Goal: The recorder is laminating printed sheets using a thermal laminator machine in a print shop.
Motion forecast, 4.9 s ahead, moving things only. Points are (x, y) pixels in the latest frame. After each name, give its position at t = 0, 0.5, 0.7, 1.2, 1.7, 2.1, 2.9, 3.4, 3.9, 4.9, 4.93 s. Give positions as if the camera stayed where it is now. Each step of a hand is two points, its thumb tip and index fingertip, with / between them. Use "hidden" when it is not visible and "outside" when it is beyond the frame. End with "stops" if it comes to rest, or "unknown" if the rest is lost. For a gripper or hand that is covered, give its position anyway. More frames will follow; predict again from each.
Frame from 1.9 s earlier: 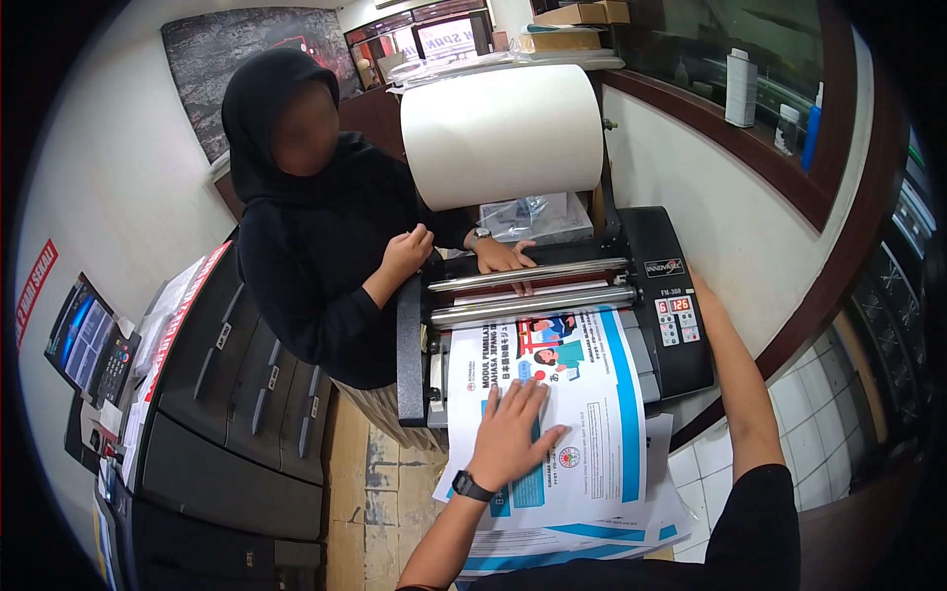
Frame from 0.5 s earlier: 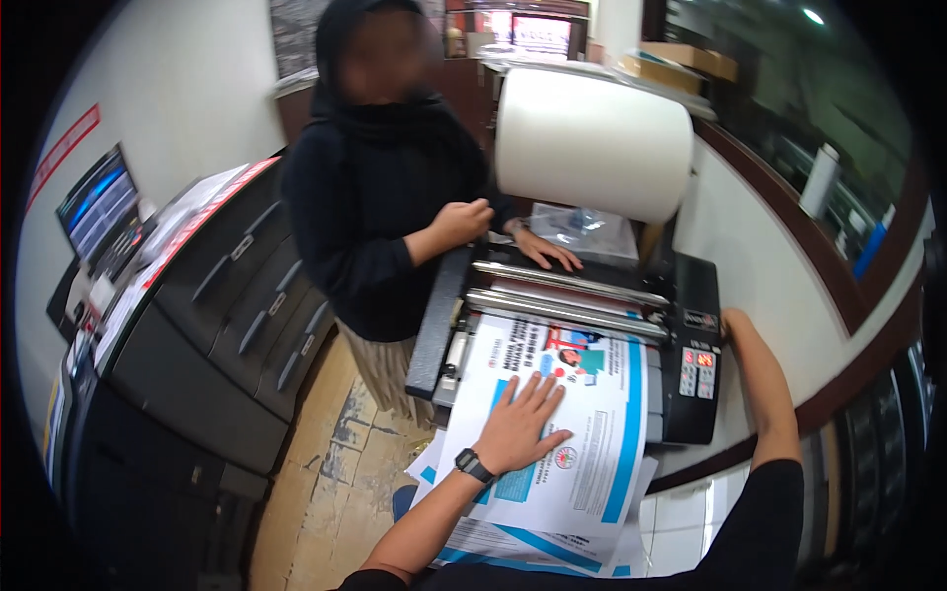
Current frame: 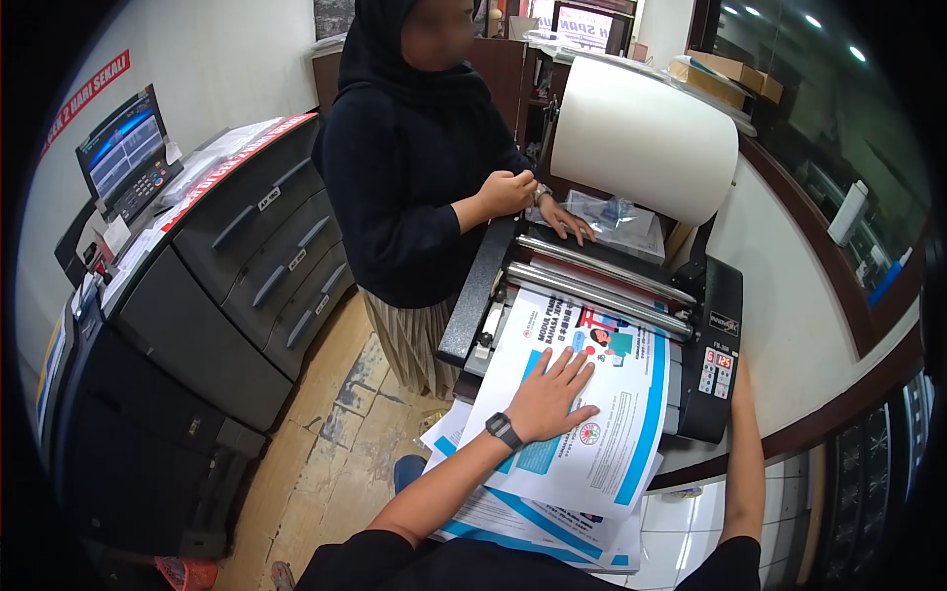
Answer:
printed cover sheet with blue stripes: (577, 387) (576, 396) (581, 401) (598, 421) (629, 442) (619, 429) (593, 405) stops
printed cover sheet with blue stripes: (545, 525) (545, 525) (545, 525) (545, 525) (545, 525) (545, 525) (530, 502) (527, 488) (533, 499) outside outside
left hand: (593, 410)/(588, 364) (594, 409)/(587, 364) (593, 408)/(588, 362) (560, 430)/(555, 389) (475, 433)/(474, 436) (472, 429)/(473, 432) (490, 453)/(492, 450) (439, 405)/(429, 398) (450, 454)/(437, 442) (554, 559)/(579, 508) (556, 565)/(584, 514)

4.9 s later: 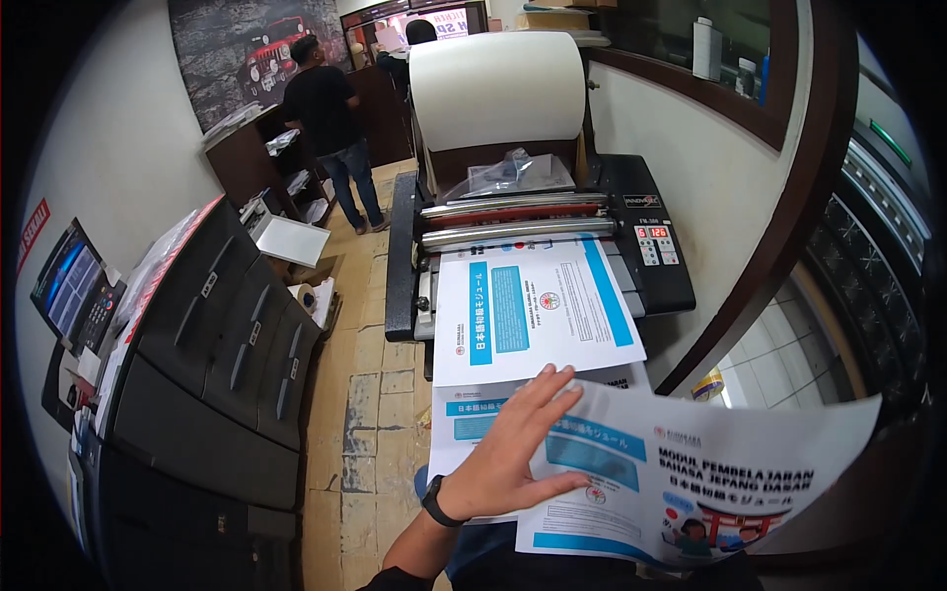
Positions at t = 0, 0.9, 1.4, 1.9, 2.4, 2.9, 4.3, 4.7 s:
printed cover sheet with blue stripes: (651, 476) (601, 412) (626, 465) (580, 497) (557, 474) (549, 461) (541, 392) (539, 400)
left hand: (582, 471)/(577, 398) (477, 451)/(480, 448) (535, 464)/(546, 441) (487, 492)/(502, 488) (468, 454)/(484, 452) (461, 438)/(475, 431) (452, 372)/(428, 350) (453, 372)/(434, 345)
right hand: (818, 482)/(804, 476) (754, 442)/(729, 392) (765, 421)/(748, 398) (684, 459)/(666, 456) (676, 413)/(652, 408) (674, 401)/(660, 399) (632, 370)/(641, 342) (627, 369)/(632, 331)

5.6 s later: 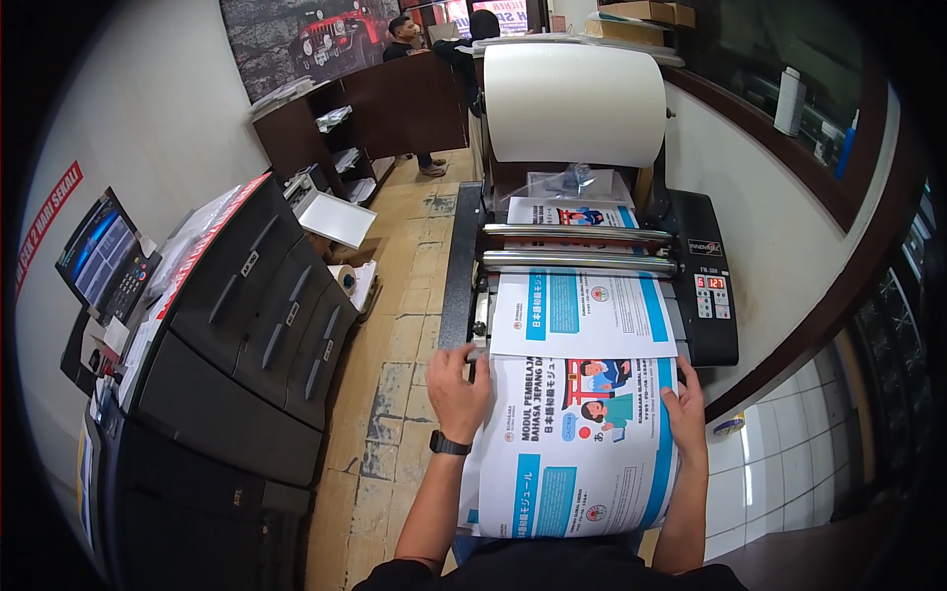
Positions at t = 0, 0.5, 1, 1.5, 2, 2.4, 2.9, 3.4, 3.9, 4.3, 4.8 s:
printed cover sheet with blue stripes: (577, 451) (577, 446) (577, 439) (579, 437) (578, 434) (578, 430) (576, 426) (573, 422) (575, 416) stops
left hand: (489, 362)/(472, 343) (480, 341)/(461, 310) (498, 363)/(468, 315) unknown
right hand: (664, 388)/(676, 357) (665, 385)/(676, 355) (663, 382)/(675, 351) (585, 397)/(594, 365) (566, 392)/(582, 352) (567, 381)/(583, 344) unknown

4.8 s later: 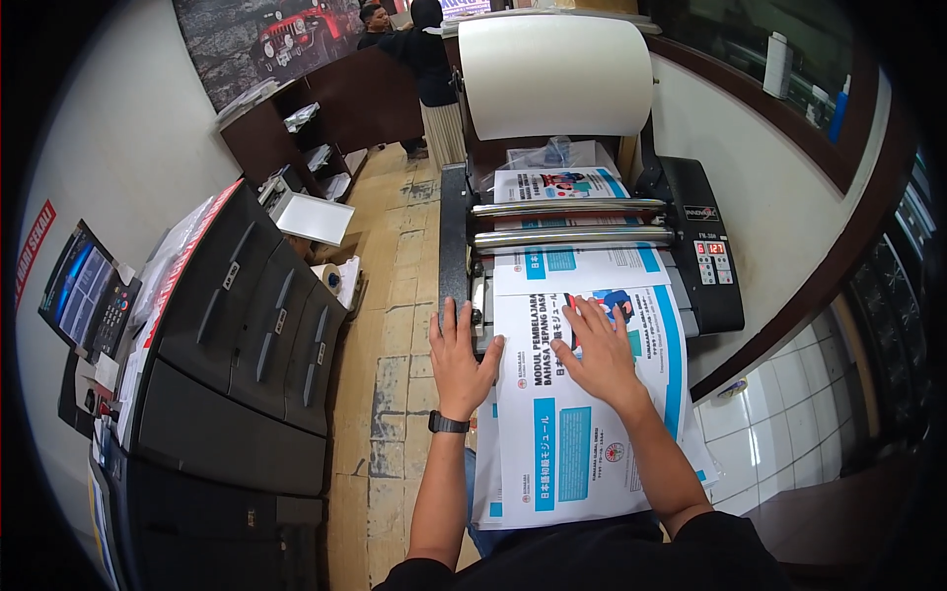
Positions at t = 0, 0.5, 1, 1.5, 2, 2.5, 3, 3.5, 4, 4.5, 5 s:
printed cover sheet with blue stripes: (589, 393) (587, 391) (588, 389) (587, 387) (585, 386) (584, 384) (585, 381) (585, 378) (586, 374) (586, 369) (587, 365)

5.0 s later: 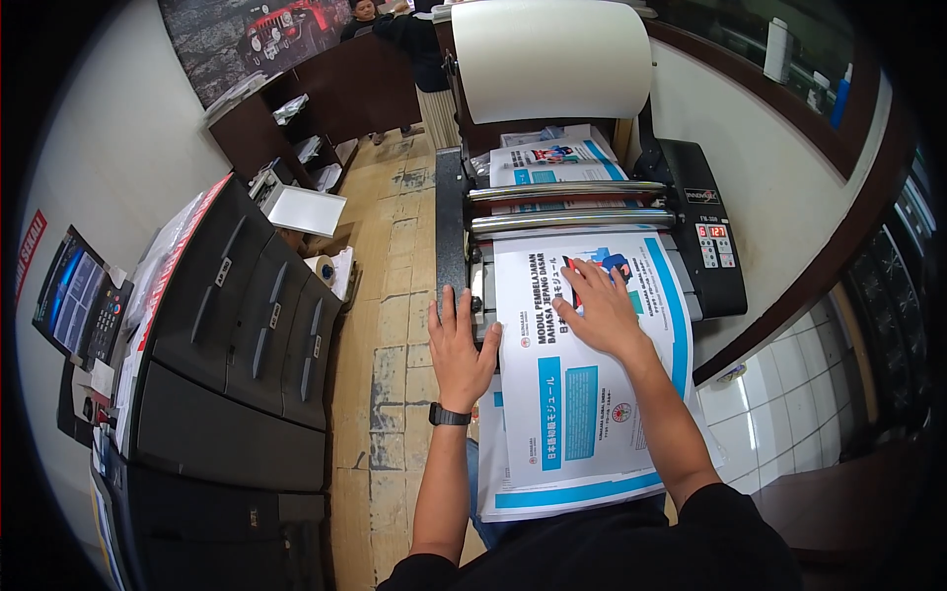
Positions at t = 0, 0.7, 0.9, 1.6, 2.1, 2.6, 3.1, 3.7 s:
printed cover sheet with blue stripes: (590, 350) (590, 342) (591, 339) (598, 315) stops
left hand: (496, 328)/(466, 291) (493, 328)/(464, 291) (489, 330)/(462, 295) (478, 321)/(452, 288) (478, 336)/(449, 312) (490, 356)/(462, 337) (507, 362)/(484, 342) (521, 361)/(488, 336)
right hand: (559, 303)/(569, 269) (573, 340)/(579, 310) (606, 358)/(603, 346) (667, 395)/(664, 405) (681, 391)/(664, 394) stops

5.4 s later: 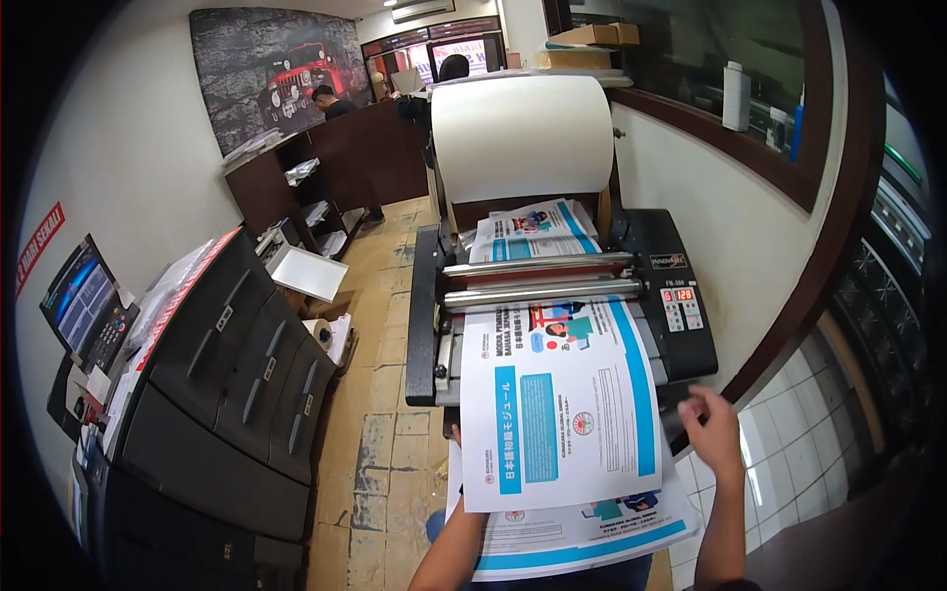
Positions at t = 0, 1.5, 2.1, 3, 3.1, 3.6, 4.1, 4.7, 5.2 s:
printed cover sheet with blue stripes: (577, 523) (577, 523) (560, 513) (584, 519) (586, 515) (601, 523) (633, 524) (650, 521) (682, 537)
left hand: (483, 412)/(481, 392) (460, 433)/(438, 410) (474, 491)/(456, 471) outside/(520, 534) outside/(523, 539) outside/(520, 546) outside/(597, 561) (581, 547)/(595, 532) (631, 566)/(669, 528)
right hand: (681, 410)/(690, 394) (574, 233)/(575, 227) (656, 490)/(680, 479) (693, 515)/(713, 500) (693, 521)/(710, 510) (724, 508)/(732, 488) (762, 495)/(754, 475) (629, 539)/(631, 536) (663, 577)/(664, 573)

